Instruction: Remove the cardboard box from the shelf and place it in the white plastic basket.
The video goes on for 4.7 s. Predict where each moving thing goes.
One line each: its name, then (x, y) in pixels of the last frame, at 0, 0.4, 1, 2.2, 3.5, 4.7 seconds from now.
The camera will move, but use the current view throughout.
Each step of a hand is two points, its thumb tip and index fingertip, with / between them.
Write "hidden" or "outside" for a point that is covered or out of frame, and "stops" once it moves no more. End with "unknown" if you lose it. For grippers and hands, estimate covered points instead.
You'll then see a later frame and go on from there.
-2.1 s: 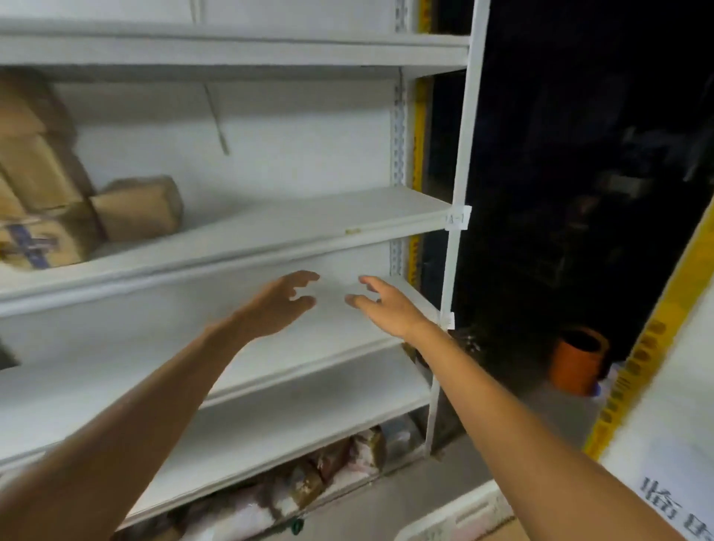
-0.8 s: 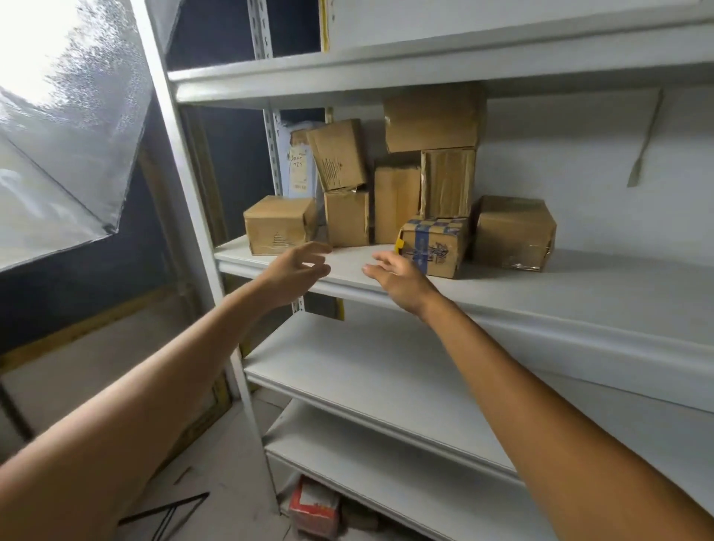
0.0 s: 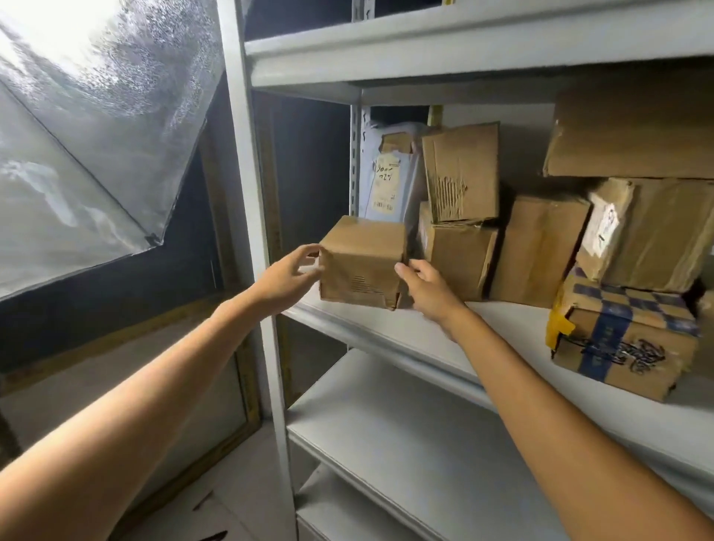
plain cardboard box with torn patch: (363, 262) (361, 259) (366, 275) (410, 347) outside hidden
left hand: (334, 261)/(327, 245) (331, 237)/(336, 238) (329, 252)/(337, 256) (391, 369)/(375, 335) outside unknown
right hand: (396, 265)/(399, 264) (387, 242)/(384, 257) (395, 258)/(390, 273) (442, 347)/(468, 314) unknown

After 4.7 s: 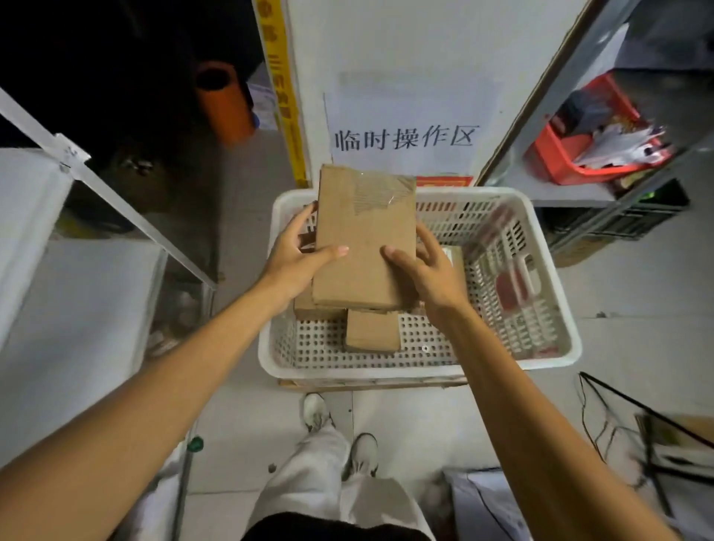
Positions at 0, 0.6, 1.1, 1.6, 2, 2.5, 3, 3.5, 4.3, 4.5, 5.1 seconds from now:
plain cardboard box with torn patch: (365, 238) (351, 257) (322, 249) (319, 248) (323, 273) stops
left hand: (346, 248)/(321, 203) (346, 265)/(323, 243) (330, 278)/(325, 257) (328, 281)/(328, 256) (254, 235)/(258, 223) outside unknown
right hand: (382, 250)/(399, 224) (363, 267)/(372, 257) (332, 260)/(343, 250) (338, 262)/(343, 256) (279, 215)/(270, 213) outside unknown

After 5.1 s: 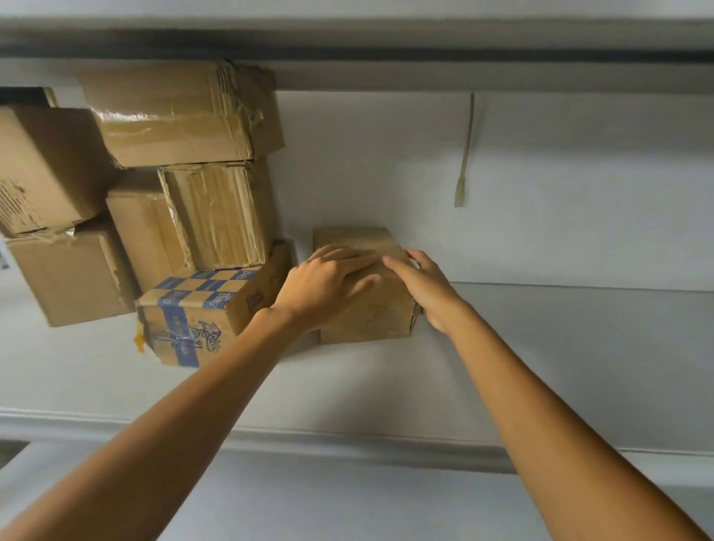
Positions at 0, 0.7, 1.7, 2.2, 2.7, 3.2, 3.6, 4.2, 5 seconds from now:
plain cardboard box with scuffed patch: (364, 286) (452, 289) hidden hidden hidden hidden hidden hidden hidden
left hand: (380, 275)/(378, 253) (438, 357)/(405, 279) unknown
right hand: (380, 256)/(393, 252) (485, 340)/(511, 292) unknown

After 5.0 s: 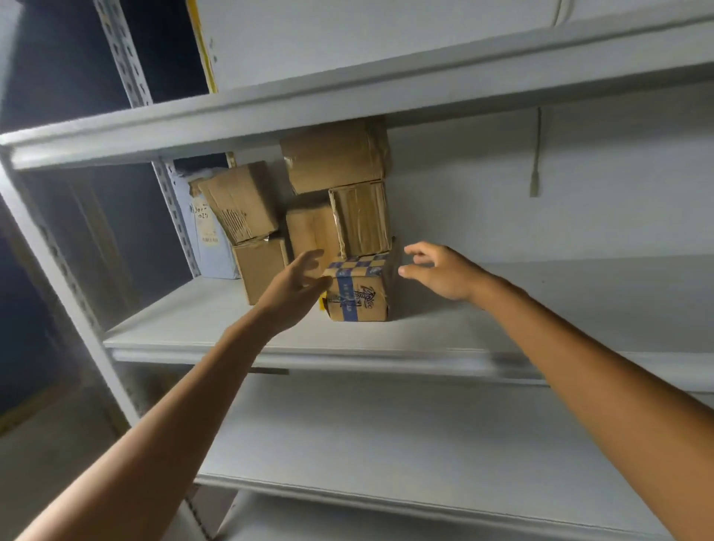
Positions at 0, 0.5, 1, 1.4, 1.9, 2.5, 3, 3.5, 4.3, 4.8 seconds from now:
cardboard box with white shipping label: (336, 156) (336, 156) (336, 156) (336, 156) (336, 156) (336, 154) (348, 158) (357, 181) (621, 308) hidden
left hand: (330, 277)/(325, 249) (338, 233)/(324, 207) (347, 210)/(333, 194) (344, 210)/(336, 193) (321, 181)/(288, 163) (312, 185)/(291, 174) (315, 190)/(289, 174) (332, 218)/(308, 185) (537, 302)/(535, 279) outside
right hand: (398, 266)/(402, 246) (386, 224)/(393, 210) (374, 190)/(376, 196) (366, 196)/(372, 197) (375, 173)/(399, 161) (371, 171)/(383, 159) (372, 185)/(388, 166) (404, 174)/(402, 165) (711, 345)/outside unknown

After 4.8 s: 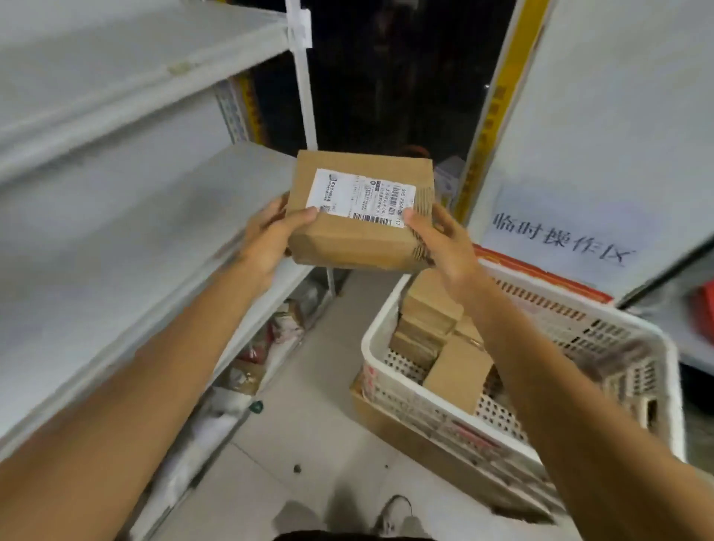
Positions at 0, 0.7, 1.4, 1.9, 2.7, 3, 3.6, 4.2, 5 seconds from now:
cardboard box with white shipping label: (361, 210) (527, 328) (523, 328) (509, 319) stops
left hand: (318, 213)/(308, 194) (494, 326)/(481, 300) (500, 337)/(498, 315) (503, 342)/(509, 320) (428, 157)/(430, 141) (316, 116)/(306, 81) outside unknown
right hand: (406, 216)/(411, 200) (546, 348)/(553, 349) (532, 346)/(542, 344) (519, 330)/(536, 336) (477, 147)/(479, 136) (392, 99)/(385, 84) outside outside outside

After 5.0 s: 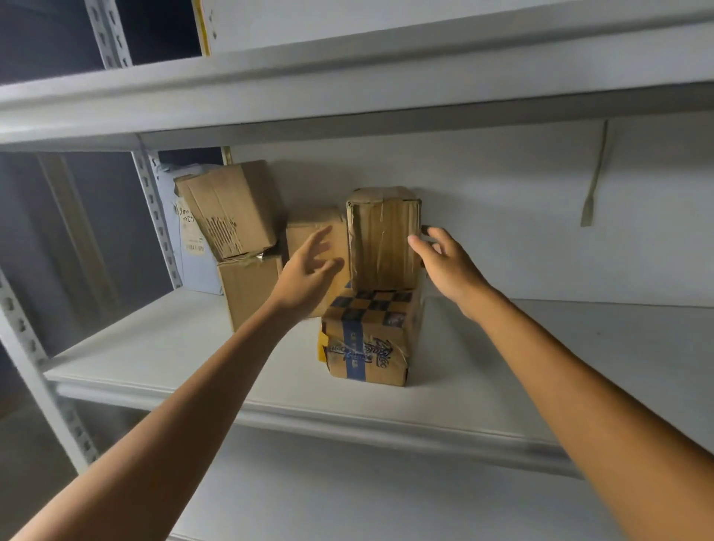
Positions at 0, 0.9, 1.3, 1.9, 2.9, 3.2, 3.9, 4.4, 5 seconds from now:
narrow taped cardboard box marked A-2: (384, 240) (386, 232) (425, 228) outside hidden hidden hidden hidden hidden
left hand: (341, 257)/(331, 224) (345, 202)/(354, 204) (389, 202)/(404, 189) outside unknown
right hand: (411, 233)/(421, 226) (413, 195)/(398, 216) (459, 211)/(446, 229) outside unknown

